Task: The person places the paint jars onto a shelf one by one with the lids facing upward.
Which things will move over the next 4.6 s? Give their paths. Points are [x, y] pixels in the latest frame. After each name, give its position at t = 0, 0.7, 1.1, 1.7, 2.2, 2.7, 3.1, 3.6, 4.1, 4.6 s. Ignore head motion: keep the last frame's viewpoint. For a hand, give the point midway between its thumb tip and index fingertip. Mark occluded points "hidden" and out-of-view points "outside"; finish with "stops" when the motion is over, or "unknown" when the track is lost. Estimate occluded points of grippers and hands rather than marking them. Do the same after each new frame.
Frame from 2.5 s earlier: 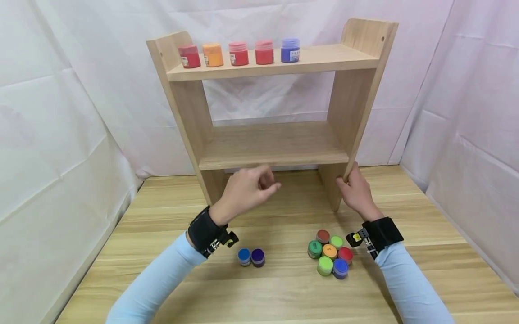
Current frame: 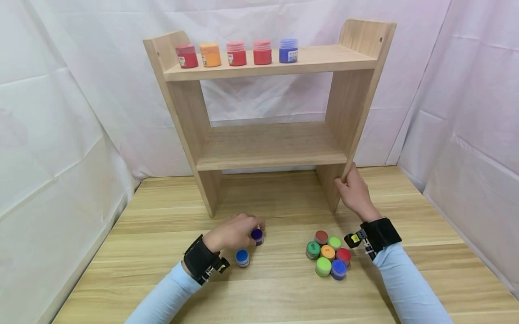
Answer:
dark purple paint jar: [257, 237] [259, 234] [261, 231] [263, 226] [265, 217] [267, 208] [273, 190] [279, 173] [284, 153] [293, 121]
left hand: [260, 240] [262, 238] [264, 235] [266, 230] [268, 220] [270, 210] [277, 192] [282, 173] [287, 151] [297, 118]

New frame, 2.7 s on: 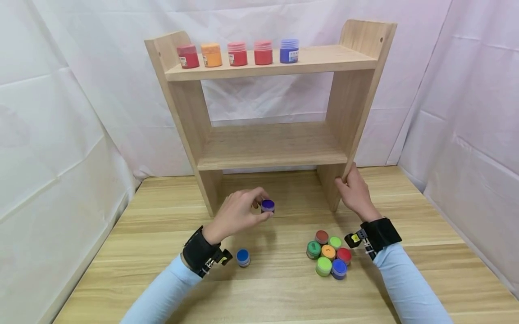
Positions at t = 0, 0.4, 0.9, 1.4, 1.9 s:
dark purple paint jar: [268, 208] [274, 189] [279, 173] [284, 153] [294, 121]
left hand: [270, 210] [278, 191] [283, 173] [287, 151] [298, 118]

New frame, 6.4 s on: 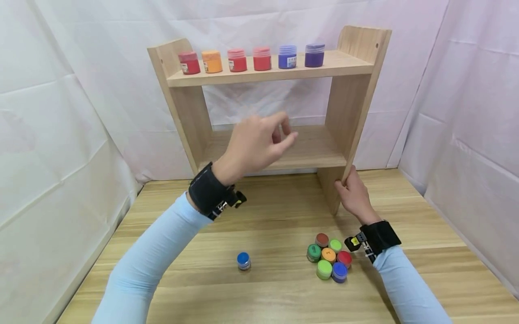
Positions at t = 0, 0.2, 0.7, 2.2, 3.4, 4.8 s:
light blue paint jar: [243, 261] [243, 261] [243, 261] [249, 251] [260, 232] [271, 202]
left hand: [291, 135] [286, 162] [264, 223] [251, 257] [262, 234] [271, 205]

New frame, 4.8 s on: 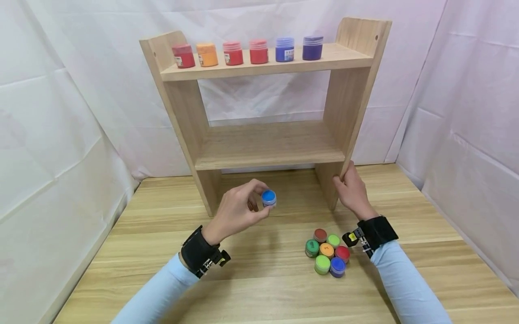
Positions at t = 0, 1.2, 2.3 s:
light blue paint jar: [268, 199] [291, 148] [334, 81]
left hand: [269, 201] [292, 147] [338, 76]

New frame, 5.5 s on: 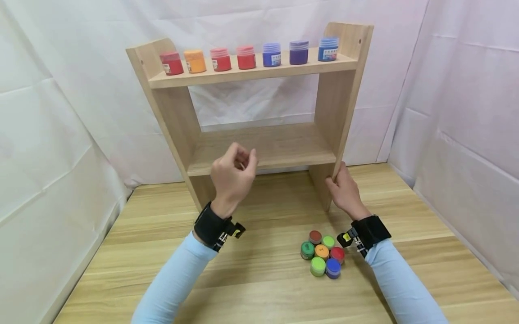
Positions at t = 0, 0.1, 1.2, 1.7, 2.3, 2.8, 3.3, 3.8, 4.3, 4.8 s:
left hand: [250, 155] [236, 163] [190, 168] [193, 179] stops
right hand: [331, 168] [331, 168] [332, 168] [332, 168] [328, 218] [313, 232] [311, 234] [309, 230] [309, 234] [308, 236]

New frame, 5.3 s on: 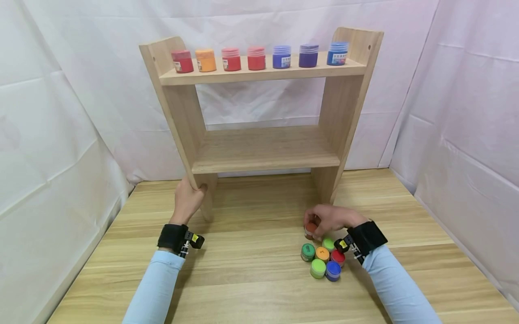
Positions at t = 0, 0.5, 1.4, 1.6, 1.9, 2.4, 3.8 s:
reddish-brown paint jar: [311, 230] [309, 221] [311, 190] [312, 182] [317, 169] [322, 152] [319, 149]
right hand: [312, 235] [309, 227] [311, 191] [313, 182] [319, 169] [321, 152] [327, 152]

